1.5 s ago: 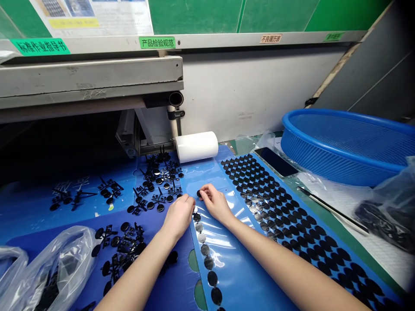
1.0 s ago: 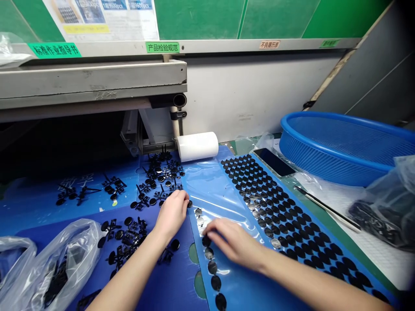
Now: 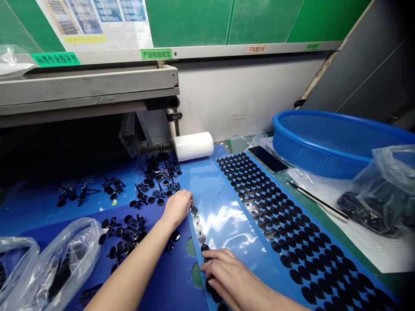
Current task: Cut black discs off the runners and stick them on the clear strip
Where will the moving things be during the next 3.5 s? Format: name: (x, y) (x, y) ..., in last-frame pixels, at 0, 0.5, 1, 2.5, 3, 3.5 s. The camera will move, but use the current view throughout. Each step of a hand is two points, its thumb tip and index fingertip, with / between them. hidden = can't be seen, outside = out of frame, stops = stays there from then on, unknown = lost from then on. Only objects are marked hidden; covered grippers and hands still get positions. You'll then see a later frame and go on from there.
black disc: (193, 203) (193, 203) (193, 203) (189, 194) stops
black runner with discs: (75, 195) (75, 195) (75, 195) (75, 195) (75, 195) (83, 189)
right hand: (214, 280)/(207, 282) (215, 280)/(207, 284) (215, 279)/(207, 282) (188, 193)/(189, 192) (180, 185)/(179, 183) (112, 182)/(115, 180)

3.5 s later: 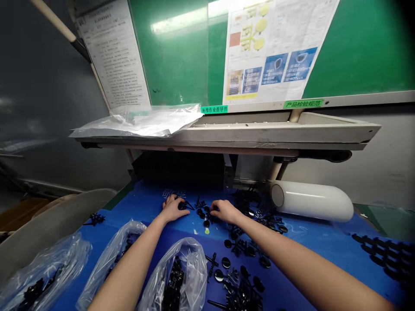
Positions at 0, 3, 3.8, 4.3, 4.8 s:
black runner with discs: (182, 205) (191, 238) stops
black runner with discs: (206, 212) (228, 241) stops

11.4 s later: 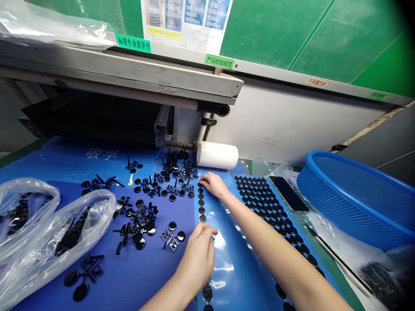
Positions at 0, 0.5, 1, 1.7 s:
left hand: (210, 240)/(223, 236) (212, 241)/(223, 237) (212, 241)/(224, 237) (202, 226)/(205, 221)
right hand: (200, 181)/(200, 179) (205, 183)/(206, 179) (201, 182)/(202, 180) (201, 205)/(200, 206)

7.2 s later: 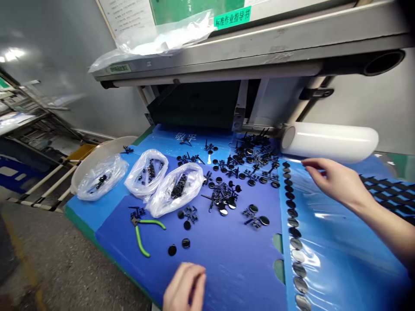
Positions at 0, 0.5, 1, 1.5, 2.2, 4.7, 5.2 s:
black disc: (186, 244) outside outside outside outside hidden hidden
black disc: (172, 251) (172, 251) (172, 251) (224, 299) outside hidden hidden
black runner with discs: (185, 138) (185, 138) (185, 138) (185, 138) (185, 138) (186, 135) (183, 206)
black runner with discs: (211, 148) (211, 148) (211, 148) (211, 148) (211, 148) (209, 143) (241, 188)
left hand: (201, 271)/(206, 271) outside outside (219, 299)/(213, 279) outside (187, 135)/(187, 134) (167, 179)/(170, 180)
right hand: (305, 166)/(297, 164) outside outside outside outside (205, 136)/(206, 134) (240, 171)/(236, 176)

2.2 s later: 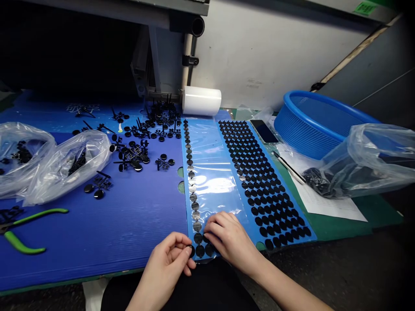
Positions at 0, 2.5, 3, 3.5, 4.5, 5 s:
black runner with discs: (83, 111) (79, 101) (81, 172) (116, 211) stops
black runner with discs: (119, 116) (114, 109) (126, 125) (148, 205) stops
left hand: (191, 245)/(192, 247) (78, 100)/(80, 100) (25, 138)/(38, 142) unknown
right hand: (208, 232)/(207, 236) (105, 99)/(107, 97) (120, 109)/(120, 116) (154, 177)/(157, 169) unknown

